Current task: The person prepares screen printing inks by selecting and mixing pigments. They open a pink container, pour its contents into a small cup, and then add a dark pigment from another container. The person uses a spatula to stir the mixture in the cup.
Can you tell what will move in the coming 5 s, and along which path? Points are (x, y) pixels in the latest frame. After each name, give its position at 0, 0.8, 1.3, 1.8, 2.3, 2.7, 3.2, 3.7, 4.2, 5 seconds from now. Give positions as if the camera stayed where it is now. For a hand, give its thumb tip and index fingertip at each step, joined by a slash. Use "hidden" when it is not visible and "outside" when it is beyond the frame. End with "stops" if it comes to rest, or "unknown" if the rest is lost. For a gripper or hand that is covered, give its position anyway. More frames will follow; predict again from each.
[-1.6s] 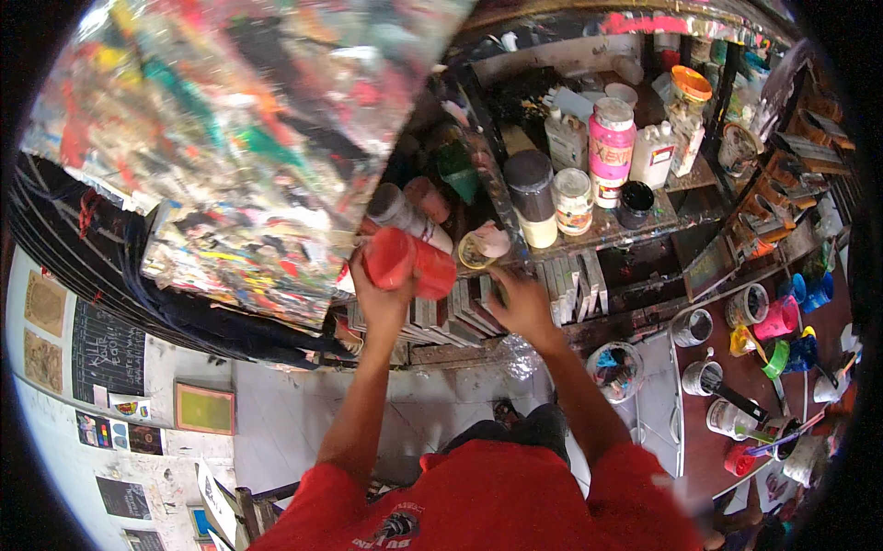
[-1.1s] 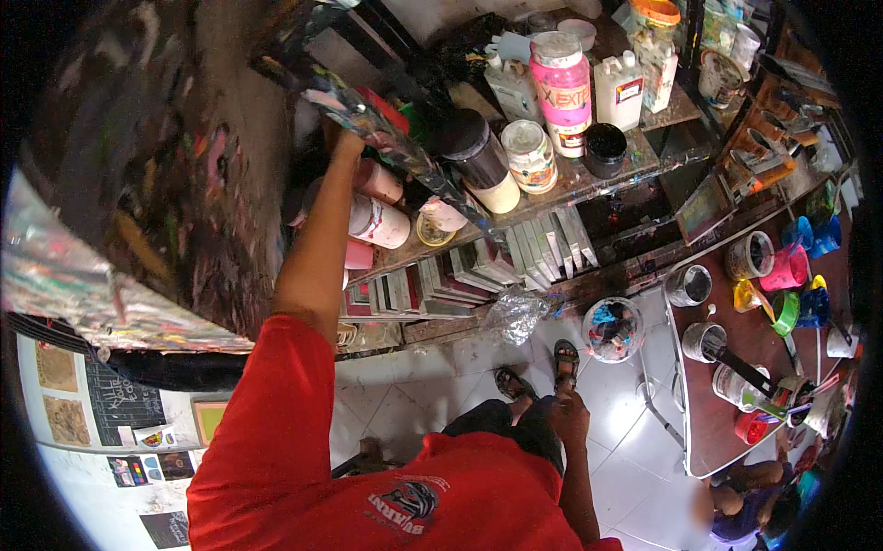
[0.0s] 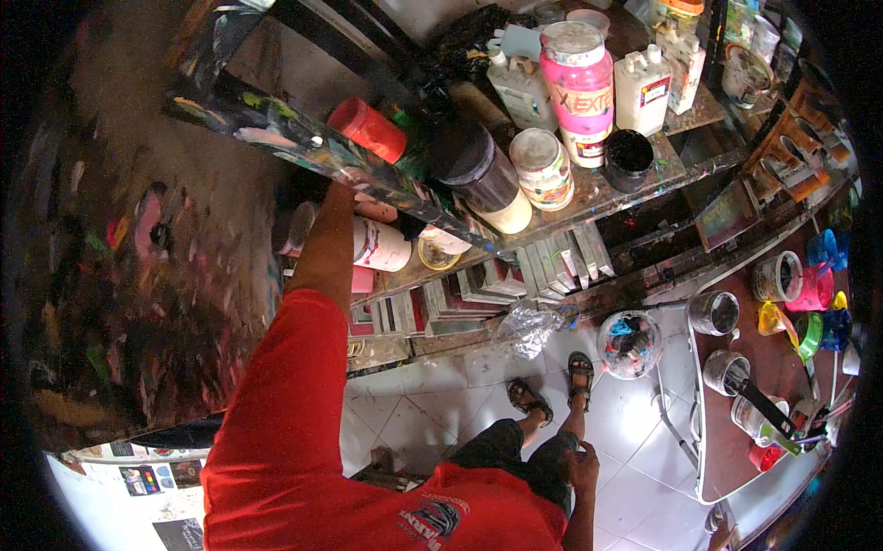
translucent tub of orange ink: (375, 208) (326, 166) (265, 295) (344, 445) (332, 479) (349, 474) (355, 462) (367, 491) (355, 520) outside
round translucent tub lid: hidden (308, 153) (290, 272) (318, 441) (300, 476) (315, 479) (335, 443) (354, 479) (353, 504) outside
squashed brown tape roll: hidden hidden (549, 408) (472, 429) (451, 462) (467, 456) (461, 467) (432, 305) (400, 417) outside
left hand: (371, 192)/(358, 169) (338, 146)/(306, 128) (355, 259)/(301, 230) (383, 442)/(319, 378) (351, 475)/(303, 423) (360, 478)/(314, 426) (376, 476)/(369, 422) (397, 493)/(372, 468) (393, 513)/(360, 497) outside
right hand: (568, 454)/(582, 444) (572, 417)/(584, 404) (551, 362)/(532, 352) (462, 354)/(436, 362) (427, 407)/(423, 392) (444, 403)/(439, 392) (429, 413)/(435, 430) (437, 270)/(428, 277) (394, 383)/(393, 402) outside

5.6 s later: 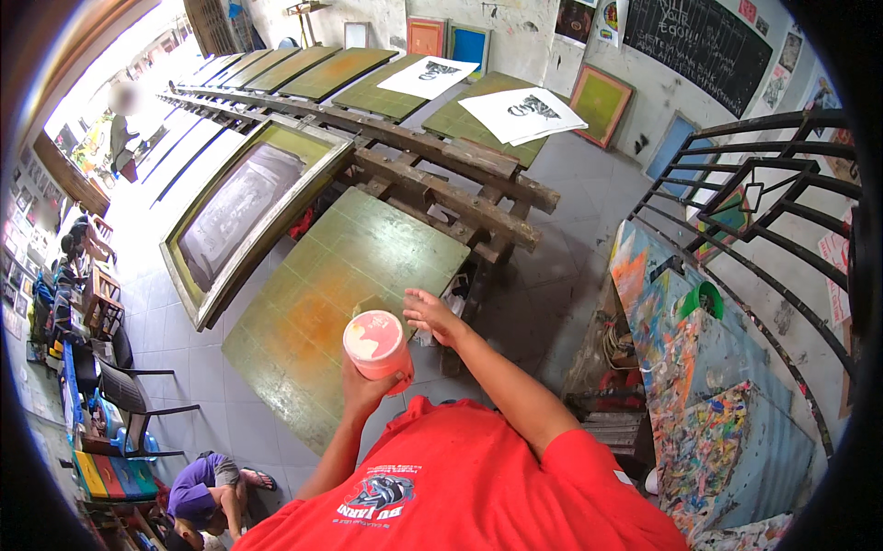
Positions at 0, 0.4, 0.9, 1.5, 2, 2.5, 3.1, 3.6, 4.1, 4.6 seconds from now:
translucent tub of orange ink: (379, 353) (400, 344) (444, 361) (444, 387) (508, 398) (496, 513) outside outside outside outside
round translucent tub lid: (374, 336) (399, 335) (445, 351) (458, 360) (558, 420) outside outside outside outside outside
left hand: (404, 372)/(370, 335) (420, 368)/(388, 329) (457, 385)/(444, 334) (420, 381)/(489, 363) (479, 360)/(504, 372) (522, 473)/(511, 500) outside outside outside outside
right hand: (404, 298)/(405, 292) (430, 305)/(428, 294) (435, 367)/(455, 321) (461, 394)/(446, 328) (523, 406)/(566, 391) (479, 538)/(540, 530) outside outside outside outside

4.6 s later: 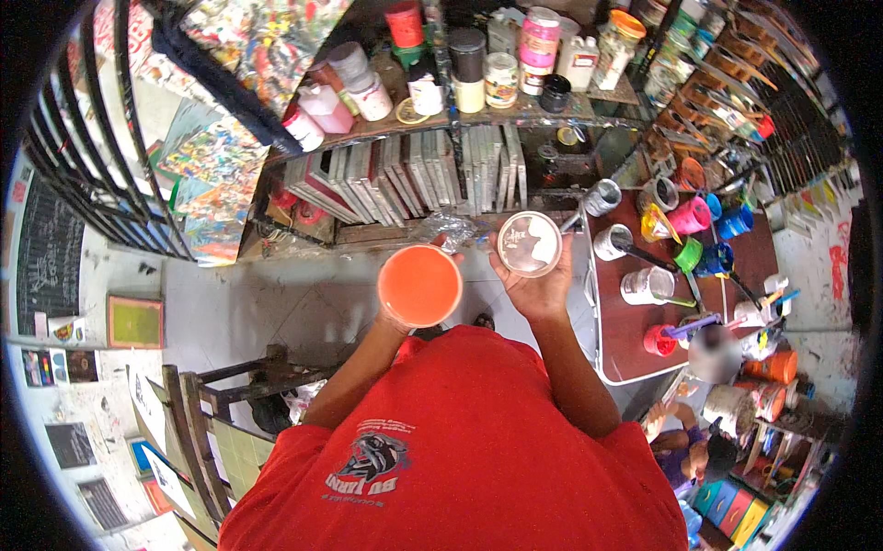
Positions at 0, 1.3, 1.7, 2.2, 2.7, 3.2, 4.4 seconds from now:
translucent tub of orange ink: (419, 287) (413, 273) (409, 268) (354, 262) (327, 291) (353, 284) (389, 319)
round translucent tub lid: (530, 244) (622, 325) (632, 329) stops
small pink pigment bottle: outside outside outside outside hidden hidden (552, 61)
small white bottle cap: hidden outside outside hidden hidden hidden (569, 35)
left hand: (400, 257)/(444, 240) (390, 270)/(423, 263) (379, 268)/(413, 263) (337, 263)/(372, 253) (322, 264)/(354, 249) (343, 250)/(374, 238) (365, 338)/(388, 314)
right hand: (575, 233)/(521, 218) (632, 340)/(623, 331) (607, 328)/(607, 323) outside outside outside (579, 54)/(575, 39)

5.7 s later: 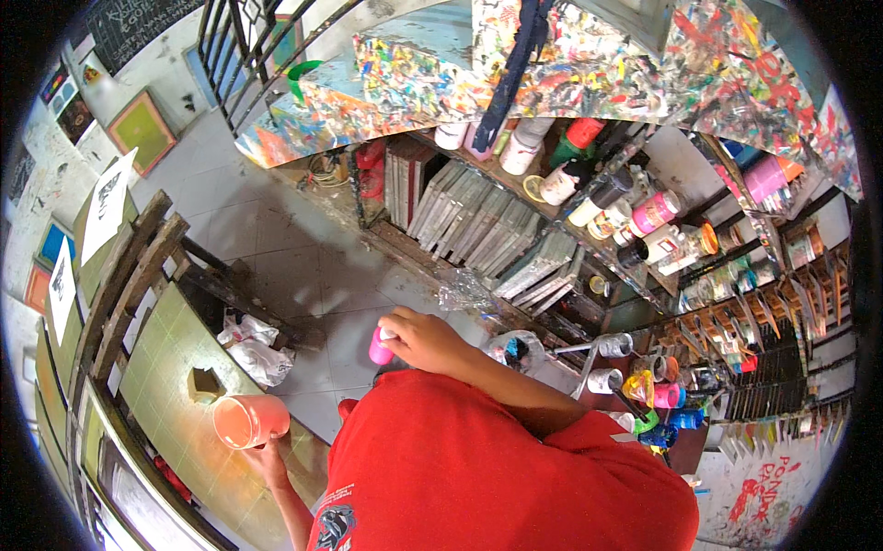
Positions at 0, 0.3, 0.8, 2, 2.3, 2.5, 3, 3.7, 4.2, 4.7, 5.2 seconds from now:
translucent tub of orange ink: (251, 420) (252, 427) (261, 428) (248, 440) stops
small pink pigment bottle: (381, 346) (378, 339) (344, 366) (338, 432) (325, 434) (322, 441) (318, 434) (315, 437) (330, 404) (345, 380) (305, 390)
small white bottle cap: (388, 332) (393, 320) (357, 339) (333, 414) (313, 413) (308, 423) (305, 421) (301, 419) hidden hidden hidden
left hand: (272, 431)/(242, 420) (278, 435)/(260, 428) (294, 436)/(254, 436) (332, 435)/(329, 393) (326, 441)/(328, 410) (319, 442)/(317, 408) (311, 436)/(300, 387) (304, 439)/(289, 390) (340, 419)/(322, 385) (357, 390)/(331, 361) (329, 397)/(294, 373)
right hand: (385, 342)/(390, 332) (392, 331)/(390, 316) (354, 351)/(345, 336) (340, 433)/(331, 410) (326, 427)/(326, 402) (318, 439)/(313, 410) (314, 428)/(307, 417) (309, 422)/(295, 421) (335, 355)/(337, 364) (353, 339)/(364, 348) (361, 333)/(365, 342)

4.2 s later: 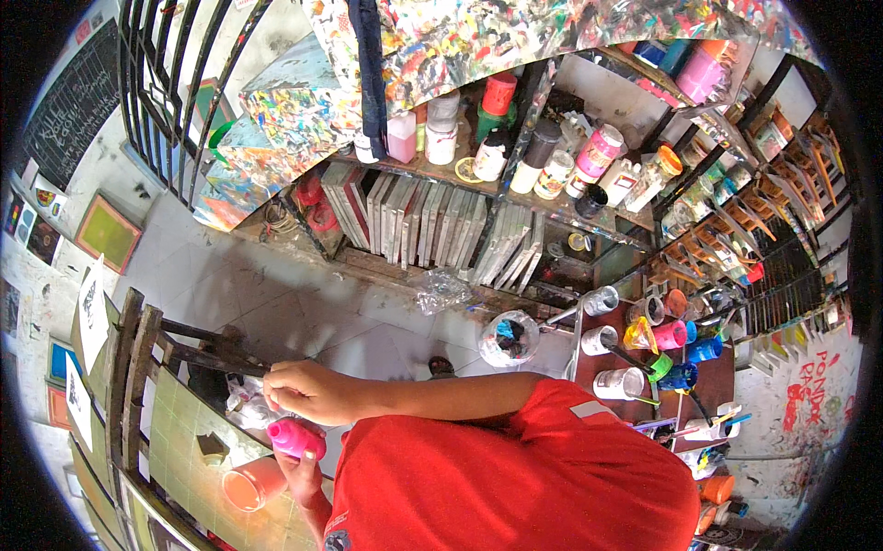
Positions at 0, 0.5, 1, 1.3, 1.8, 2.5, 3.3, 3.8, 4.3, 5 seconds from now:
small pink pigment bottle: (295, 439) (304, 416) (276, 433) (249, 461) (263, 492) (243, 511) stops
small white bottle cap: hidden hidden hidden (317, 371) (247, 461) (225, 487) (233, 484) (234, 467) stops
left hand: (309, 451)/(293, 423) (319, 421)/(295, 400) (298, 433)/(266, 418) (270, 457)/(239, 449) (276, 484)/(248, 486) (254, 508)/(230, 510) (255, 508)/(232, 509) (259, 513)/(233, 509) (258, 517)/(231, 508) (250, 517)/(228, 505)
right hand: (271, 396)/(280, 403) (283, 379)/(303, 383) (301, 370)/(310, 377) (300, 360)/(310, 369) (244, 476)/(242, 467) (228, 498)/(224, 488) (230, 491)/(226, 482) (233, 477)/(234, 468) stops

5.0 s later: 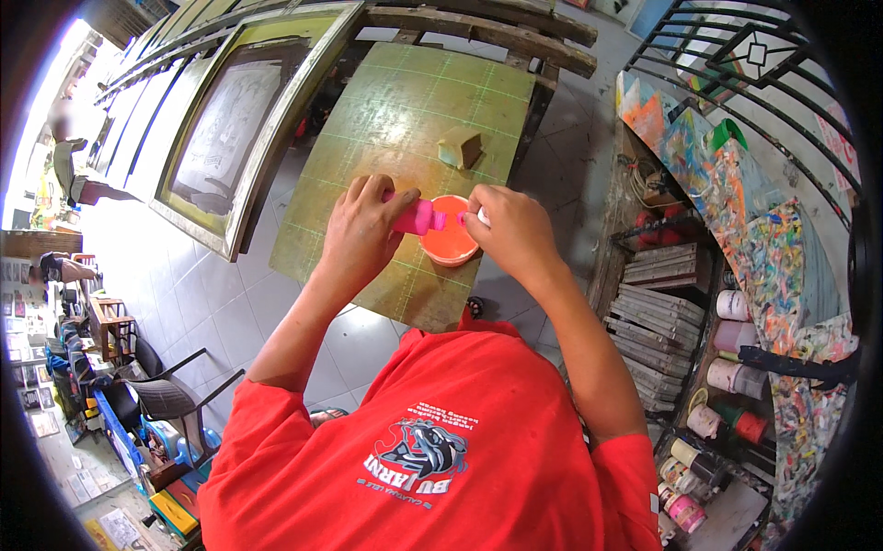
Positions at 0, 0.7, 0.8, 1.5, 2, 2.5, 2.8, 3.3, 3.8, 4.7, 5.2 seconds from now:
small pink pigment bottle: (415, 216) (418, 215) (418, 216) (418, 213) (418, 214) (417, 212) (415, 208) (423, 211) (426, 197) (596, 327) (653, 416)
small white bottle cap: (481, 216) (483, 220) (483, 220) (488, 218) (490, 215) (483, 205) (473, 197) (468, 197) (493, 158) (630, 321) (667, 426)
left hand: (397, 225)/(414, 196) (397, 222)/(420, 196) (396, 221)/(421, 194) (397, 221)/(419, 193) (406, 227)/(419, 193) (420, 232)/(422, 196) (420, 230)/(421, 189) (428, 234)/(424, 194) (441, 222)/(427, 178) (594, 336)/(603, 309) (641, 419)/(655, 408)
right hand: (470, 213)/(480, 209) (473, 219)/(481, 214) (474, 220)/(481, 215) (474, 217)/(484, 212) (471, 215)/(481, 212) (461, 208)/(471, 207) (454, 200)/(464, 196) (456, 199)/(464, 194) (460, 164)/(469, 164) (621, 318)/(634, 321) (663, 425)/(663, 427)

